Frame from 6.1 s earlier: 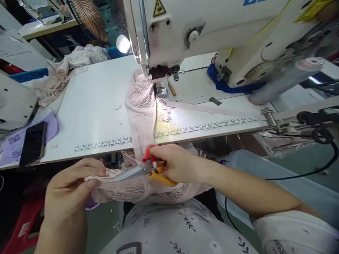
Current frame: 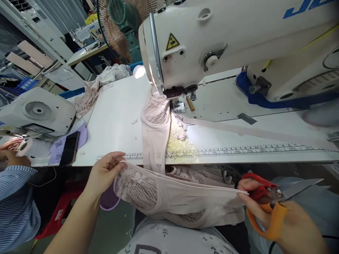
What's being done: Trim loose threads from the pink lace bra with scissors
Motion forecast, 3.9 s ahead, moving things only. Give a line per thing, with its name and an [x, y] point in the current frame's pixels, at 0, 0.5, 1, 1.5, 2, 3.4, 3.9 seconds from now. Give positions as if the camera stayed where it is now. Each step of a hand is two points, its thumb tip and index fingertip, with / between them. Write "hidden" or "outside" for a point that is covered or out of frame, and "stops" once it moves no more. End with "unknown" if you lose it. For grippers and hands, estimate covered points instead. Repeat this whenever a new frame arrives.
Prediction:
scissors with red and orange handles: hidden [281, 198] [279, 210] [279, 223] [244, 205] [261, 215] [267, 212]
pink lace bra: [172, 196] [170, 197] [188, 200] [187, 204] [169, 194] [166, 192] [162, 188]

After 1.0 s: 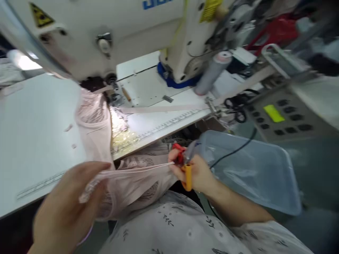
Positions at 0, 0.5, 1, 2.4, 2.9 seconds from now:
scissors with red and orange handles: [185, 159] [185, 168] [174, 167] [179, 168] [185, 164]
pink lace bra: [132, 188] [123, 194] [111, 193] [106, 194] [115, 189]
right hand: [169, 167]/[172, 163] [170, 176]/[175, 169] [173, 178]/[178, 168] [170, 182]/[190, 172] [181, 169]/[193, 174]

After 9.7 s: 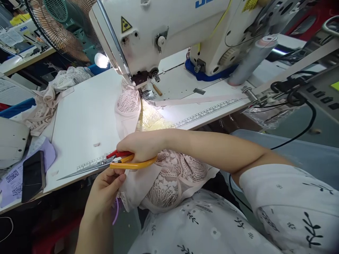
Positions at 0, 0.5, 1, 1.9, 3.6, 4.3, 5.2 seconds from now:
scissors with red and orange handles: [110, 162] [110, 162] [153, 161] [150, 180] [260, 161] [165, 186] [195, 151]
pink lace bra: [146, 185] [147, 185] [141, 187] [141, 195] [177, 183] [159, 202] [167, 193]
left hand: [125, 174]/[124, 175] [127, 172]/[127, 165] [125, 172]/[124, 175] [123, 174]/[123, 180] [144, 195]/[151, 198] [140, 191]/[150, 189] [148, 162]/[141, 136]
right hand: [129, 163]/[131, 157] [130, 164]/[132, 157] [148, 186]/[155, 168] [152, 201]/[166, 187] [231, 162]/[236, 166] [176, 184]/[176, 182] [178, 163]/[186, 158]

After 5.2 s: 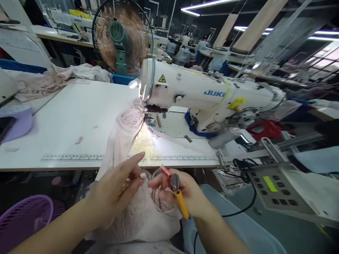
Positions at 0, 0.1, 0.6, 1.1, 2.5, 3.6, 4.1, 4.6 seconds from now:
scissors with red and orange handles: [175, 186] [174, 177] [163, 181] [163, 167] [155, 182] [158, 183] [152, 181] [155, 181]
pink lace bra: [140, 215] [145, 214] [136, 218] [134, 215] [136, 216] [132, 213] [132, 218] [135, 219]
left hand: [135, 179]/[145, 154] [139, 178]/[151, 155] [143, 184]/[139, 190] [139, 177]/[141, 185] [143, 173]/[133, 180] [127, 174]/[126, 179] [122, 184]/[123, 186] [127, 185]/[130, 187]
right hand: [158, 191]/[165, 189] [155, 188]/[164, 185] [148, 180]/[154, 181] [141, 179]/[151, 173] [153, 202]/[164, 190] [149, 199]/[163, 187] [153, 193]/[167, 186] [156, 195]/[170, 185]

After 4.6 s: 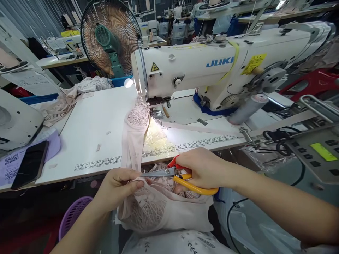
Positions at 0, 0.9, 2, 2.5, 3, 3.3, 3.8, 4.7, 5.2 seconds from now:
scissors with red and orange handles: [172, 172] [171, 170] [216, 181] [223, 189] [201, 170] [161, 182] [134, 198] [151, 204] [153, 195]
pink lace bra: [158, 210] [161, 206] [142, 204] [147, 213] [148, 203] [141, 204] [126, 207] [122, 206] [127, 208]
right hand: [175, 185]/[188, 174] [179, 179]/[188, 174] [201, 188]/[204, 187] [214, 211]/[219, 206] [196, 173]/[205, 175] [168, 183]/[169, 183] [142, 199]/[141, 195] [149, 201]/[155, 201] [159, 204]/[162, 197]

